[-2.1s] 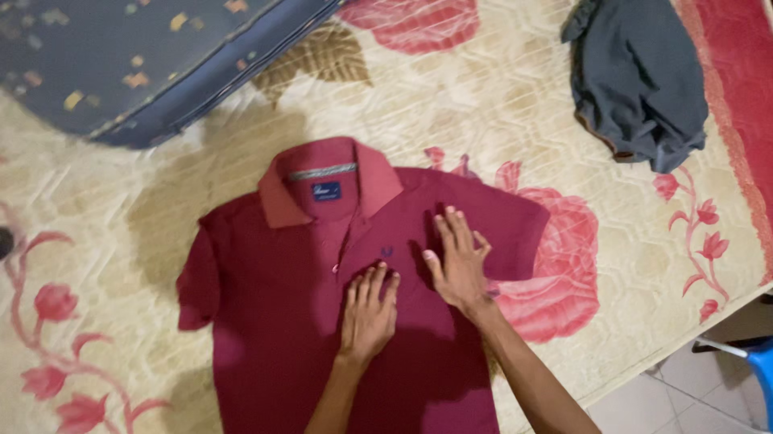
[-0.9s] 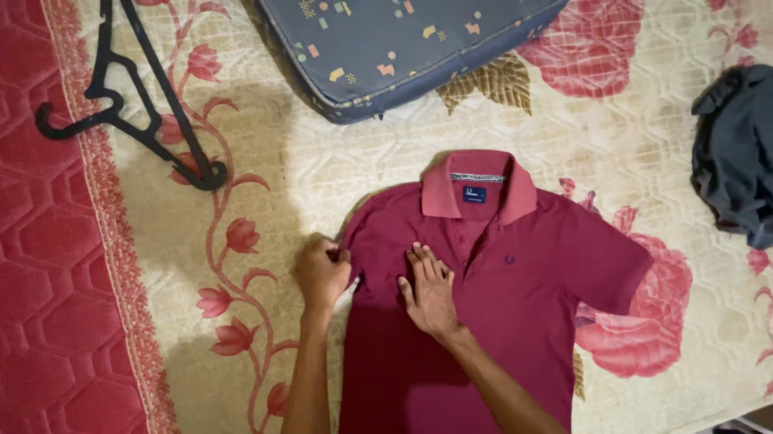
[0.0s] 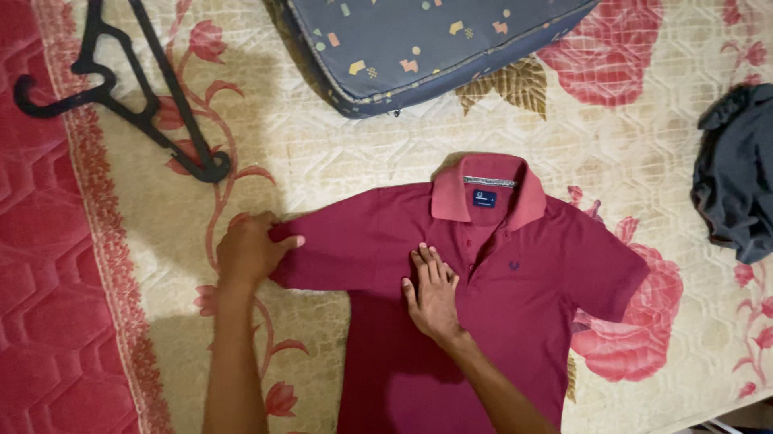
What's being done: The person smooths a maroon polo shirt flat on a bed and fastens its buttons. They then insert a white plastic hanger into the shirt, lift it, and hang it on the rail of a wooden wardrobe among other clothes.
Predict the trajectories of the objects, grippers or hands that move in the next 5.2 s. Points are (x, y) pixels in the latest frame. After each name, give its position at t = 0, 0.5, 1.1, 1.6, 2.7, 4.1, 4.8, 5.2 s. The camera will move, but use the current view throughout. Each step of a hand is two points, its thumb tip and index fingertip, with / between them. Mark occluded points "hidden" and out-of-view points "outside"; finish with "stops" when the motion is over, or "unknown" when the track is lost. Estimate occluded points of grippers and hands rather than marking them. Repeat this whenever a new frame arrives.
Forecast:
maroon polo shirt: (461, 307) (462, 308) (463, 313) (465, 307) (467, 289) (461, 296) (445, 318) (445, 318)
left hand: (298, 244)/(275, 232) (308, 279)/(288, 272) (281, 265)/(262, 255) (299, 245)/(271, 222) (379, 239)/(374, 204) (371, 233)/(363, 195) (388, 354)/(376, 320) (379, 352)/(363, 325)
right hand: (406, 280)/(416, 252) (399, 277)/(411, 252) (395, 273)/(408, 246) (345, 242)/(337, 215) (415, 225)/(432, 205) (376, 241)/(392, 206) (408, 300)/(421, 267) (400, 387)/(406, 361)

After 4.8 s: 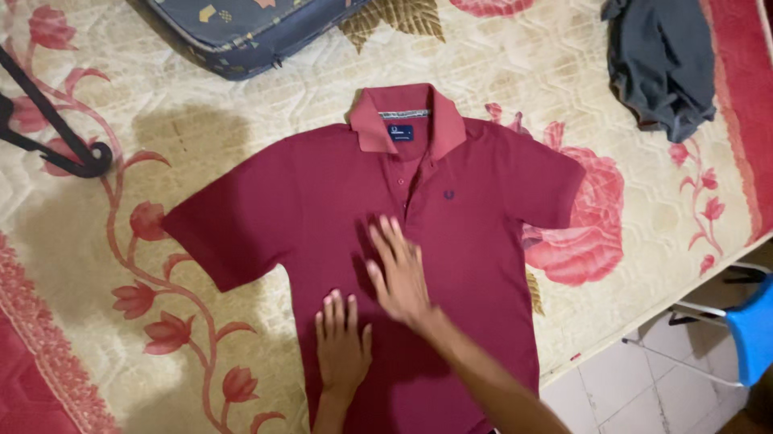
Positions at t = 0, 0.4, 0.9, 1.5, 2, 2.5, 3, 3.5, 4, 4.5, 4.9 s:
left hand: (369, 324)/(349, 294) (359, 324)/(336, 302) (369, 317)/(353, 288) (385, 373)/(375, 341) (390, 393)/(373, 358) (376, 371)/(364, 342) (346, 386)/(322, 357) (381, 340)/(366, 307) (384, 346)/(370, 310) (378, 307)/(370, 294) (377, 226)/(375, 221)
right hand: (372, 265)/(377, 230) (390, 353)/(391, 328) (452, 281)/(471, 251) (383, 355)/(380, 321) (433, 332)/(449, 304) (399, 341)/(417, 314) (462, 328)/(488, 309) (467, 290)/(499, 275) (401, 316)/(411, 291) (390, 279)/(391, 269) (392, 221)/(392, 216)

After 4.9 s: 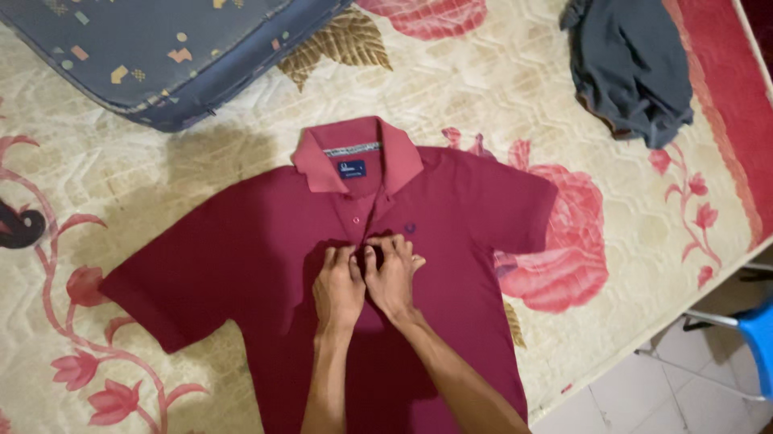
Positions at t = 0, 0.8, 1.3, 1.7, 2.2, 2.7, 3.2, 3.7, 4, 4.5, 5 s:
left hand: (354, 256)/(353, 251) (365, 255)/(357, 251) (366, 253)/(361, 248) (362, 247)/(357, 246) (362, 241)/(364, 239) (362, 236)/(363, 234) (361, 238)/(361, 236) (364, 239)/(364, 236) (367, 236)/(365, 236) (364, 236)/(361, 236) (357, 239)/(354, 239)
right hand: (369, 250)/(370, 244) (373, 252)/(383, 253) (378, 237)/(384, 237) (369, 240)/(382, 239) (367, 253)/(381, 242) (377, 242)/(384, 241) (372, 235)/(374, 236) (376, 238)/(384, 223) (373, 236)/(382, 222) (371, 237)/(372, 220) (363, 239)/(371, 222)

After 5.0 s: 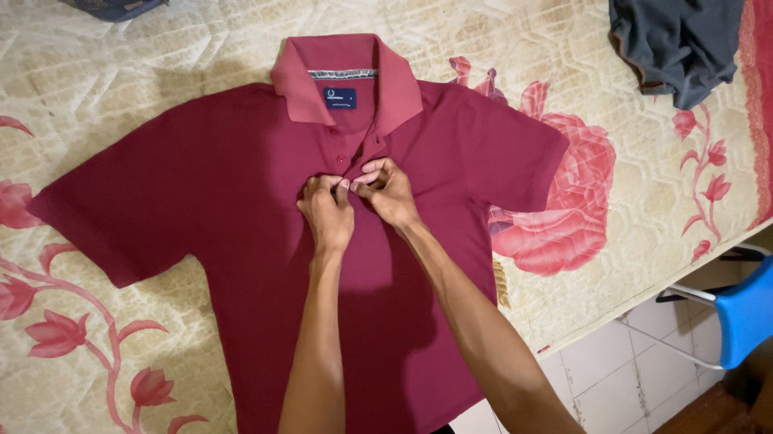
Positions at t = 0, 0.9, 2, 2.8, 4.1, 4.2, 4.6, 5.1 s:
left hand: (343, 183)/(341, 183) (330, 232)/(318, 210) (345, 172)/(337, 160) (344, 172)/(344, 164) (344, 179)/(345, 168) (342, 176)/(343, 171) (341, 171)/(341, 165) (340, 170)/(341, 159)
right hand: (350, 184)/(360, 165) (366, 219)/(373, 207) (360, 177)/(362, 184) (354, 178)/(356, 185) (355, 170)/(352, 170) (356, 170)/(351, 169) (345, 164)/(346, 163) (343, 161)/(345, 158)

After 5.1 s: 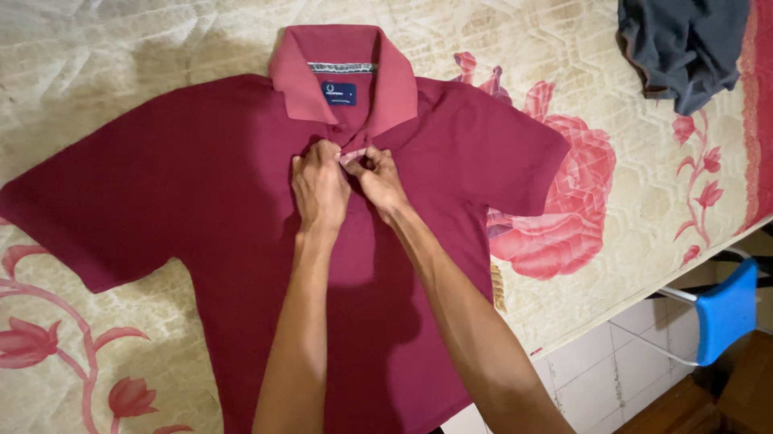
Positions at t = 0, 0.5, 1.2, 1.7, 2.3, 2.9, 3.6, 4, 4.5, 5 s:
maroon polo shirt: (336, 235) (337, 236) (339, 234) (341, 233) (344, 232) (347, 231) (344, 231) (345, 231) (348, 249) (355, 284)
left hand: (333, 164)/(335, 153) (337, 156)/(335, 155) (331, 153)/(314, 154) (335, 160)/(324, 149) (323, 135)/(317, 134) (330, 128)/(323, 128) (333, 130)/(331, 128) (329, 127)/(324, 128) (339, 299)/(334, 292) (304, 311)/(301, 297)
right hand: (337, 155)/(339, 151) (345, 155)/(345, 154) (340, 153)/(340, 142) (348, 151)/(341, 144) (356, 119)/(342, 143) (353, 124)/(349, 126) (342, 136)/(337, 134) (358, 127)/(354, 135) (353, 121)/(336, 131) (355, 254)/(359, 239)

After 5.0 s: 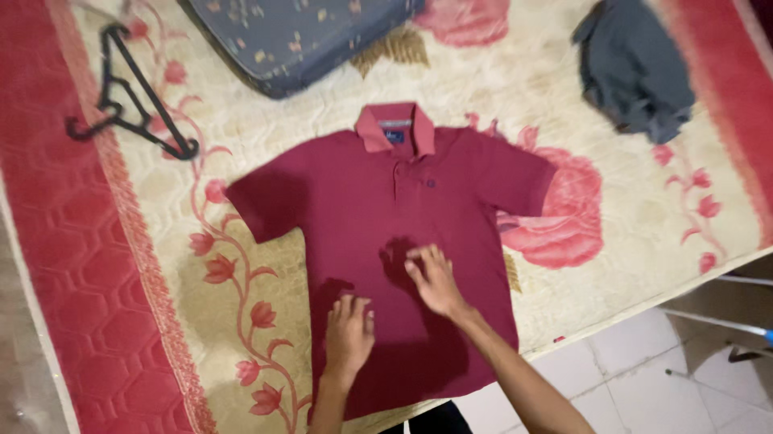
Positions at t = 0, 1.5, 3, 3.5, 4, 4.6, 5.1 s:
left hand: (367, 313)/(365, 303) (518, 340)/(518, 324) (759, 295)/(771, 278) outside outside outside/(772, 103) (720, 106)/(713, 80)
right hand: (407, 264)/(411, 257) (592, 368)/(584, 352) outside outside outside outside (763, 82)/(743, 68)

